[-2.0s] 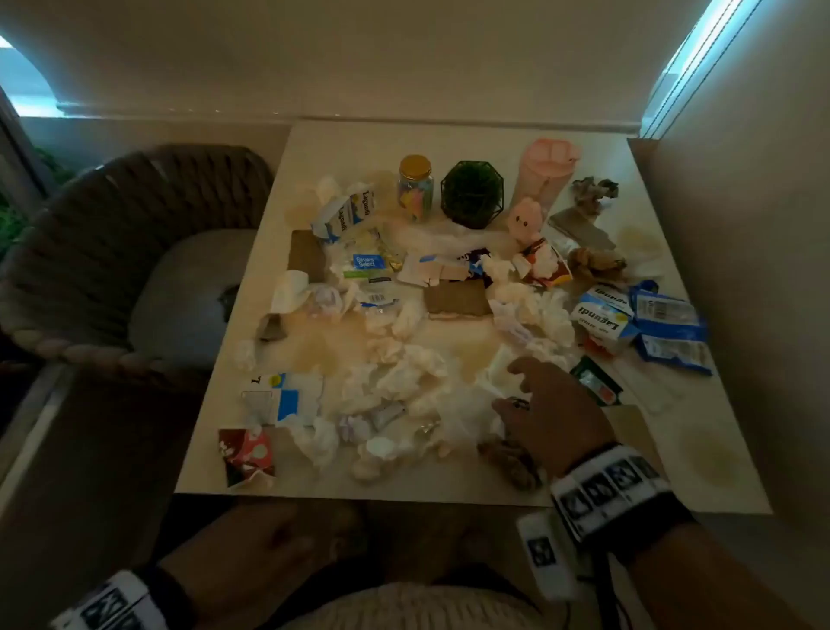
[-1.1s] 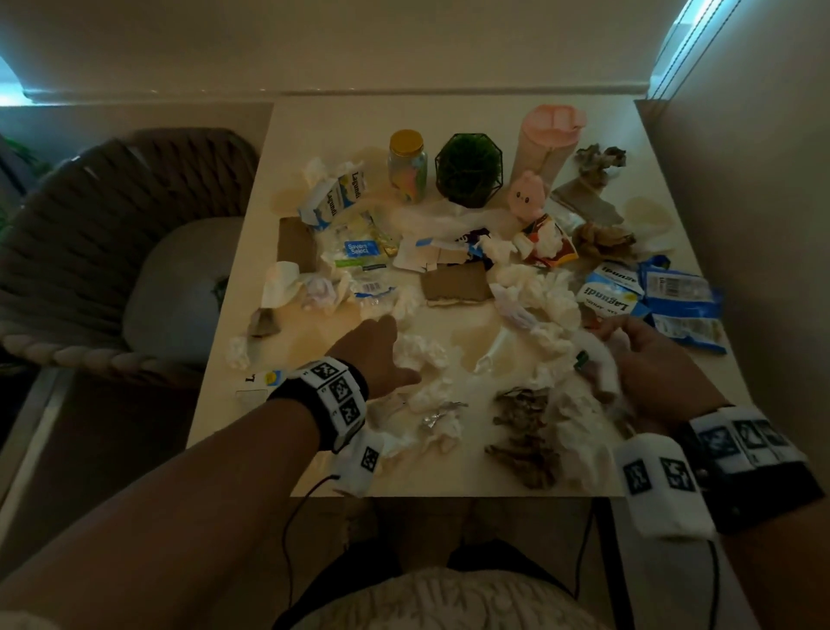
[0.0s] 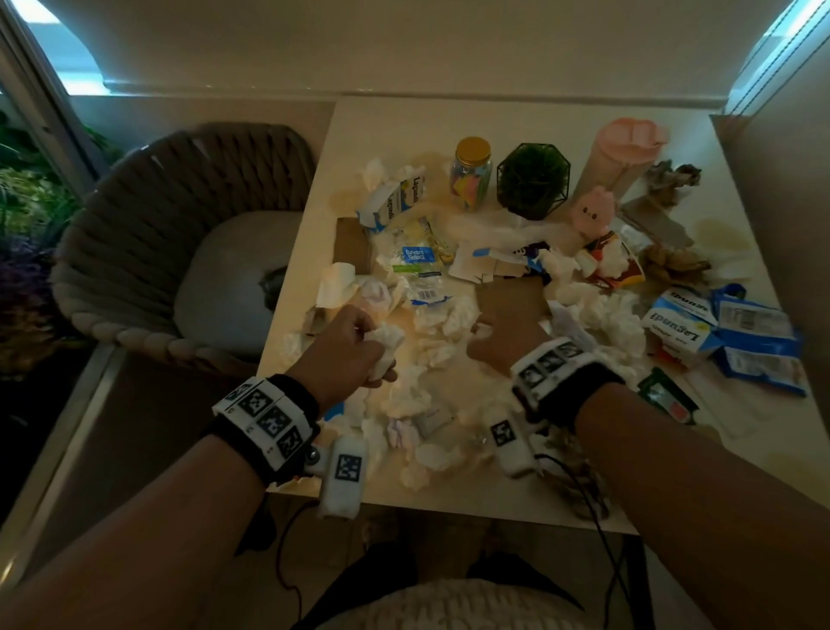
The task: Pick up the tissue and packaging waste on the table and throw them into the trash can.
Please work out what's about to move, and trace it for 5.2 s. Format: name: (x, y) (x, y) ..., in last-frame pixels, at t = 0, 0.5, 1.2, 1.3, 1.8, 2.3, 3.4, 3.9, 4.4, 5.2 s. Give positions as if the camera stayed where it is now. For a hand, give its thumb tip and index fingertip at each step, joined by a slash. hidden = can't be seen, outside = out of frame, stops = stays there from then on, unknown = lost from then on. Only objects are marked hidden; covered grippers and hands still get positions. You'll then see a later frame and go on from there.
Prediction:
crumpled white tissue wad: (383, 348) (431, 346) (387, 310) (376, 308) (413, 392) (377, 351) (280, 391) (40, 532) (107, 548) (216, 495)
crumpled cream tissue wad: (481, 333) (558, 351) (480, 403) (479, 403) (524, 379) (495, 446) (483, 366) (133, 420) (151, 491) (210, 488)
left hand: (381, 343)/(376, 336) (445, 338)/(420, 339) (408, 313)/(401, 320) (382, 316)/(375, 318) (424, 419)/(410, 366) (387, 364)/(384, 355) (298, 395)/(297, 386) (55, 516)/(54, 510) (98, 528)/(103, 533) (192, 524)/(204, 533)
right hand: (470, 347)/(475, 334) (537, 365)/(540, 359) (484, 416)/(472, 389) (483, 407)/(476, 395) (511, 353)/(520, 366) (490, 469)/(480, 435) (475, 355)/(478, 373) (123, 400)/(109, 410) (147, 490)/(140, 477) (219, 480)/(217, 466)

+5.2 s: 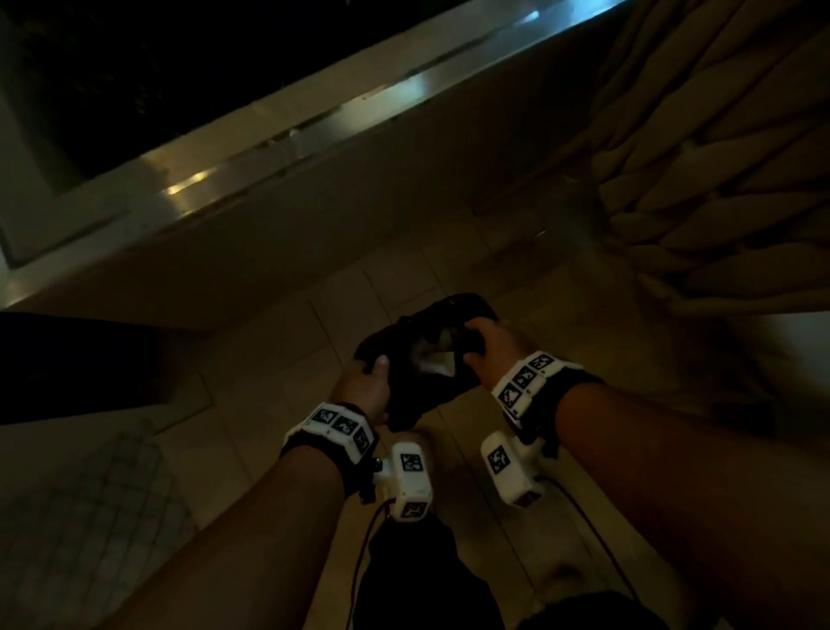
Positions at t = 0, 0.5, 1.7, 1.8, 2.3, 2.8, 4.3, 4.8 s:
left hand: (385, 354)/(376, 367) (352, 415)/(353, 428) unknown
right hand: (467, 353)/(468, 325) (573, 291)/(561, 285) unknown

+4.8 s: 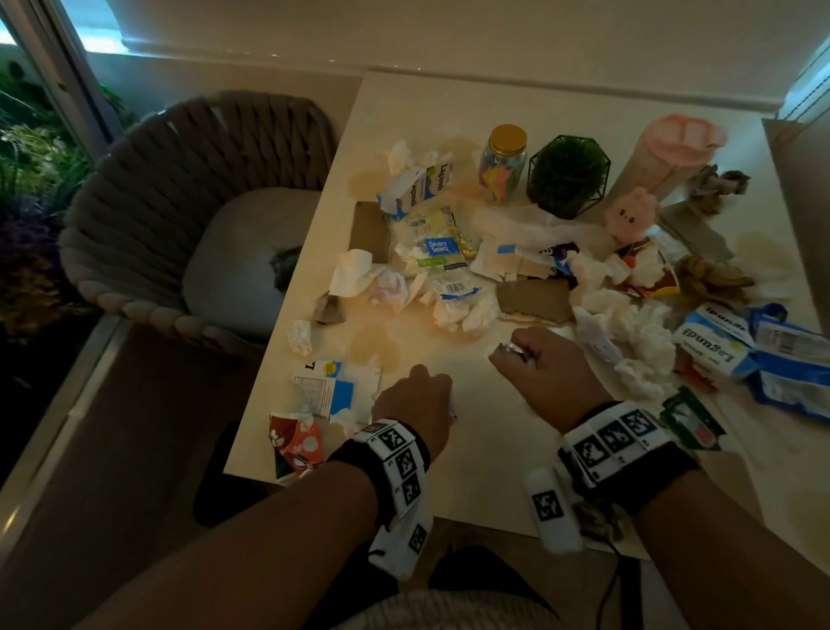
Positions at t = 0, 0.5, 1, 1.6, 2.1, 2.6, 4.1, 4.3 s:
red polka-dot wrapper: (296, 444) (296, 444) (296, 444) (296, 444) (296, 444) (296, 444) (59, 521) (54, 545)
clear wrapper with blue label: (440, 247) (440, 247) (440, 247) (429, 238) (376, 186) (279, 289) (105, 559) (102, 570)
crumpled off-white tissue bunch: hidden (507, 334) (508, 328) (510, 322) (454, 303) hidden (155, 456) (119, 498)
left hand: (451, 410)/(441, 389) (454, 412)/(437, 389) (424, 314)/(426, 308) (454, 280)/(446, 280) (352, 173)/(370, 164) (290, 274)/(278, 261) (92, 507)/(85, 502) (78, 534)/(75, 520)
right hand: (490, 348)/(533, 368) (490, 342)/(491, 327) (478, 330)/(475, 320) (507, 333)/(517, 329) (431, 316)/(454, 290) (463, 314)/(478, 306) (153, 445)/(112, 431) (107, 497)/(98, 463)

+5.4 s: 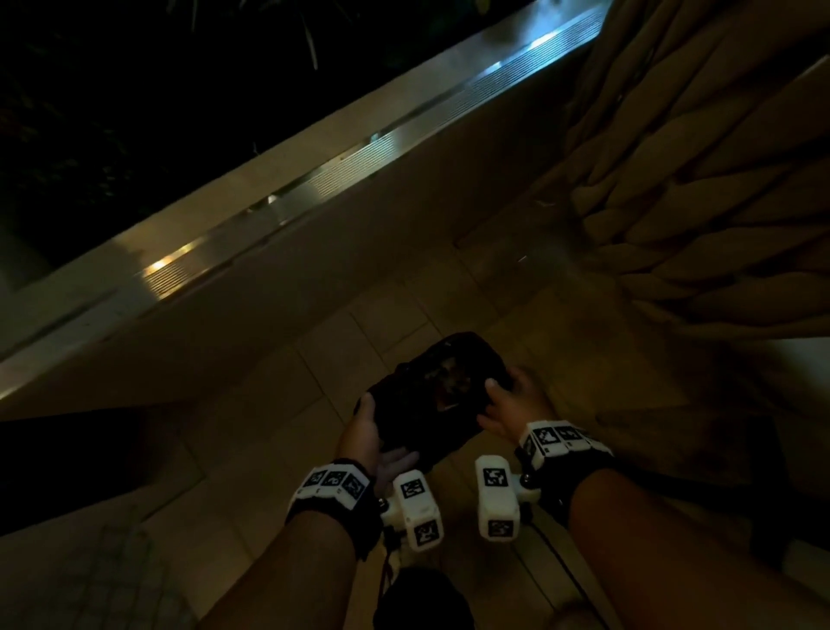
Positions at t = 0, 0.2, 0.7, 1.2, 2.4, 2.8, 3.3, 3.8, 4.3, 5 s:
left hand: (374, 395)/(388, 418) (368, 424)/(373, 444) outside unknown
right hand: (481, 382)/(495, 369) (484, 403)/(492, 394) unknown

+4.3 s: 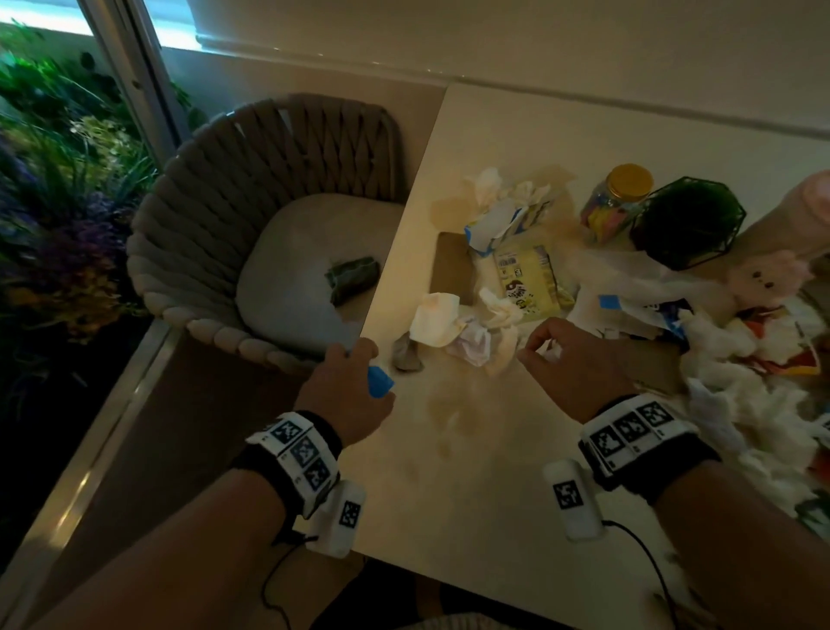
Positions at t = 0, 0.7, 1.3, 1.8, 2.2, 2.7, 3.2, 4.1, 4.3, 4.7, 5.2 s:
torn blue and white carton piece: (377, 381) (370, 369) (392, 351) (383, 323) (452, 287) (400, 287) hidden hidden hidden hidden hidden
curved white paper piece: (436, 320) (436, 320) (436, 320) (436, 320) (431, 319) (426, 319) (178, 447) (235, 510) (250, 502) (265, 482) hidden
crumpled white tissue: (549, 349) (530, 352) (558, 351) (531, 325) (501, 314) (538, 305) (308, 384) (267, 482) (272, 477) (281, 469) hidden
left hand: (395, 395)/(376, 361) (385, 382)/(376, 363) (392, 363)/(388, 345) (397, 336)/(406, 316) (443, 315)/(472, 294) (418, 323)/(431, 312) (170, 444)/(173, 422) (226, 510)/(228, 501) (243, 507)/(244, 495) (268, 484)/(260, 466) (246, 492)/(245, 486)
right hand: (522, 351)/(533, 351) (511, 361)/(525, 354) (555, 339)/(557, 340) (525, 323)/(524, 309) (499, 313)/(498, 306) (557, 299)/(552, 308) (282, 354)/(300, 369) (262, 486)/(263, 470) (263, 489)/(275, 463) (284, 472)/(295, 453) (268, 472)/(269, 465)

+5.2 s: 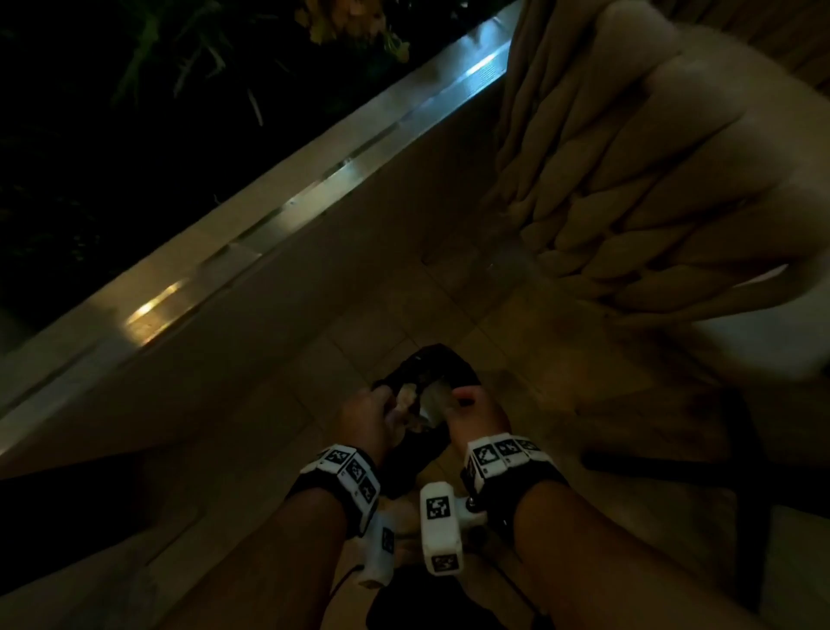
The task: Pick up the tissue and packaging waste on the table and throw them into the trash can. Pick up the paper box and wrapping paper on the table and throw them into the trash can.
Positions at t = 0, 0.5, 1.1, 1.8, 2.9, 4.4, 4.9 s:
left hand: (396, 412)/(392, 401) (396, 439)/(400, 417) unknown
right hand: (449, 408)/(448, 396) (538, 449)/(554, 440) unknown

